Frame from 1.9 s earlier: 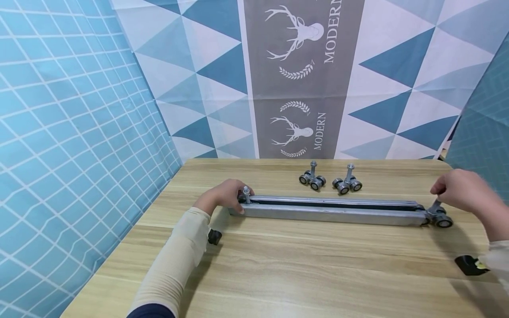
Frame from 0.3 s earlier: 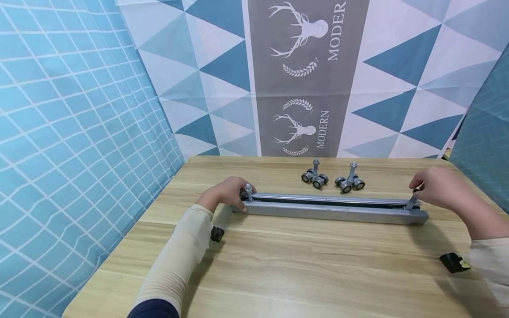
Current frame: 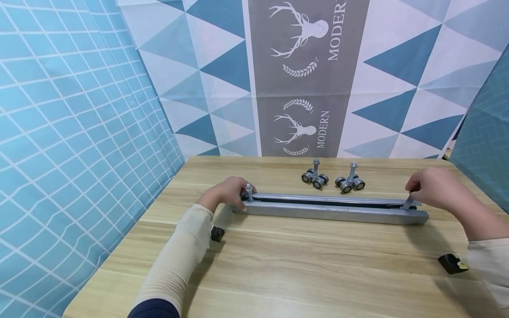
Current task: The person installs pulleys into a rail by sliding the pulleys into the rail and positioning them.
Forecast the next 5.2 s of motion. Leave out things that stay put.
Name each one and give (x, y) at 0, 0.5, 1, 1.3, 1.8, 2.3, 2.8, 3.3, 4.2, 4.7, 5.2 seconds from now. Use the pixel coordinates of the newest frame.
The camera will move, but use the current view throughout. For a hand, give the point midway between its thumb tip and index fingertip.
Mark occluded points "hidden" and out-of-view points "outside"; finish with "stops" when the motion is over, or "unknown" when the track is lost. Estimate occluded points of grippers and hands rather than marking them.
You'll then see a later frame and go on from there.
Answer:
four-wheel metal pulley: (408, 204) (400, 204) (399, 204) (397, 204) (395, 203) (388, 203) (385, 203) (378, 202) (362, 202) (352, 201) (345, 201)
right hand: (410, 194) (401, 194) (400, 194) (397, 194) (395, 194) (388, 194) (384, 194) (377, 193) (359, 193) (349, 193) (342, 193)

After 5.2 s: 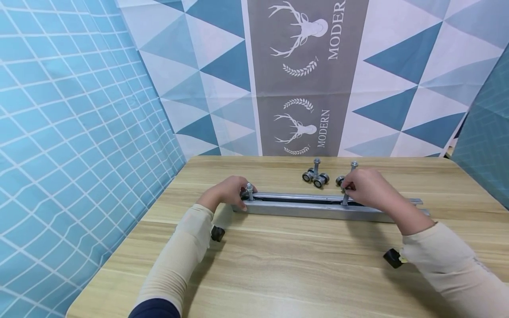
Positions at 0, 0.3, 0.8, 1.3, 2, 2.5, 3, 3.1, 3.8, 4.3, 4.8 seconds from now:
four-wheel metal pulley: (345, 201) (341, 200) (334, 200) (329, 200) (320, 200) (314, 199) (308, 198) (307, 198) (300, 198) (295, 198) (293, 198)
right hand: (342, 192) (338, 192) (330, 191) (324, 191) (315, 190) (308, 190) (303, 190) (302, 190) (294, 189) (288, 189) (286, 188)

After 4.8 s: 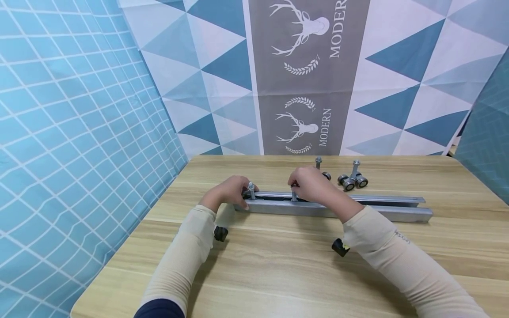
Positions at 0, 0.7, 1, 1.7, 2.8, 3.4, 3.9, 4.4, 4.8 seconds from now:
four-wheel metal pulley: (353, 178) (353, 178) (353, 178) (353, 178) (353, 178) (352, 178) (357, 178) (364, 176) (373, 175)
right hand: (287, 187) (291, 189) (291, 188) (309, 180) (349, 164) (352, 168) (357, 167) (364, 165) (373, 163)

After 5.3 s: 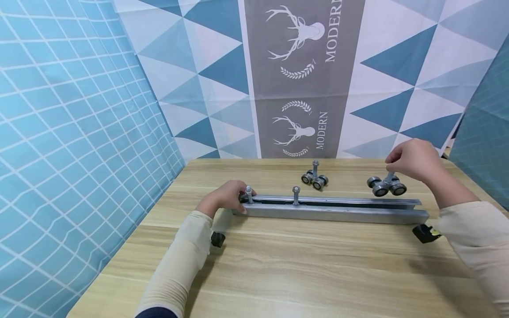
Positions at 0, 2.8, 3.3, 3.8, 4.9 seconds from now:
four-wheel metal pulley: (387, 183) hidden (441, 212) (435, 210) (413, 207)

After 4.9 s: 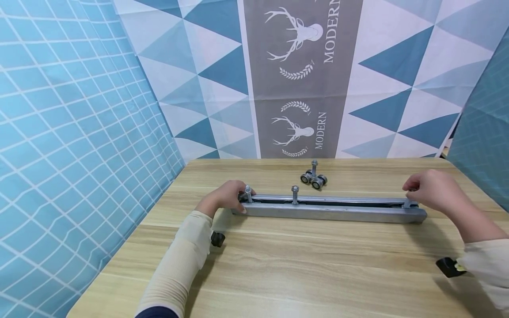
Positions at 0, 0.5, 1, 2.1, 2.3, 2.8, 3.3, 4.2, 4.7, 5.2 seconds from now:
four-wheel metal pulley: (408, 204) (402, 203) (397, 203) (382, 203) (379, 202) (371, 202) (362, 202) (353, 202) (350, 201) (348, 201)
right hand: (407, 194) (401, 195) (395, 195) (379, 194) (376, 194) (368, 194) (358, 193) (349, 193) (346, 193) (343, 193)

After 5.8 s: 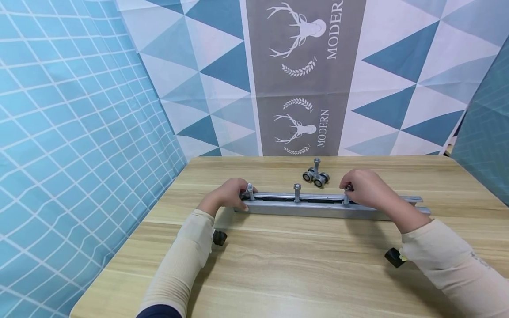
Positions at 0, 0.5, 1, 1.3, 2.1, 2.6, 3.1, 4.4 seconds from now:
right hand: (341, 191) (341, 193) (335, 188) (328, 179) (316, 162) (311, 161) (317, 160) (320, 159)

